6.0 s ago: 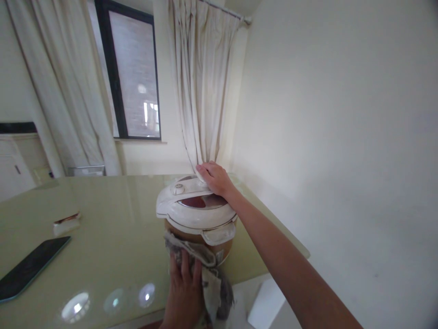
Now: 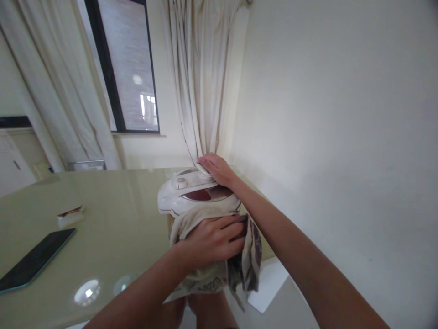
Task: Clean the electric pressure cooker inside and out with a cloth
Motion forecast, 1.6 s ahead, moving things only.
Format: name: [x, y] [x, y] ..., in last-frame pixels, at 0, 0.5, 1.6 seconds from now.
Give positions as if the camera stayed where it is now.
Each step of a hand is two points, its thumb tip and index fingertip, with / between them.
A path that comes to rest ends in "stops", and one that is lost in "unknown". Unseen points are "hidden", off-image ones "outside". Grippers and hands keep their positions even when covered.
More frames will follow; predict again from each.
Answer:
grey and cream patterned cloth: [216, 251] [207, 270] outside
left hand: [239, 240]/[239, 240] [211, 265]/[221, 252] [164, 292]/[167, 245]
right hand: [198, 157]/[199, 169] [196, 159]/[200, 169] [170, 310]/[170, 275]

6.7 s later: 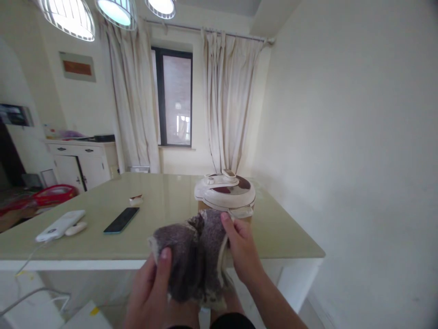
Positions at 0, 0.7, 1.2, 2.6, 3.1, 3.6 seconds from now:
grey and cream patterned cloth: [193, 258] [209, 248] [213, 270] hidden hidden [290, 228]
left hand: [169, 251]/[174, 245] [212, 279]/[208, 245] [202, 244]/[205, 237] [214, 233]/[196, 209] stops

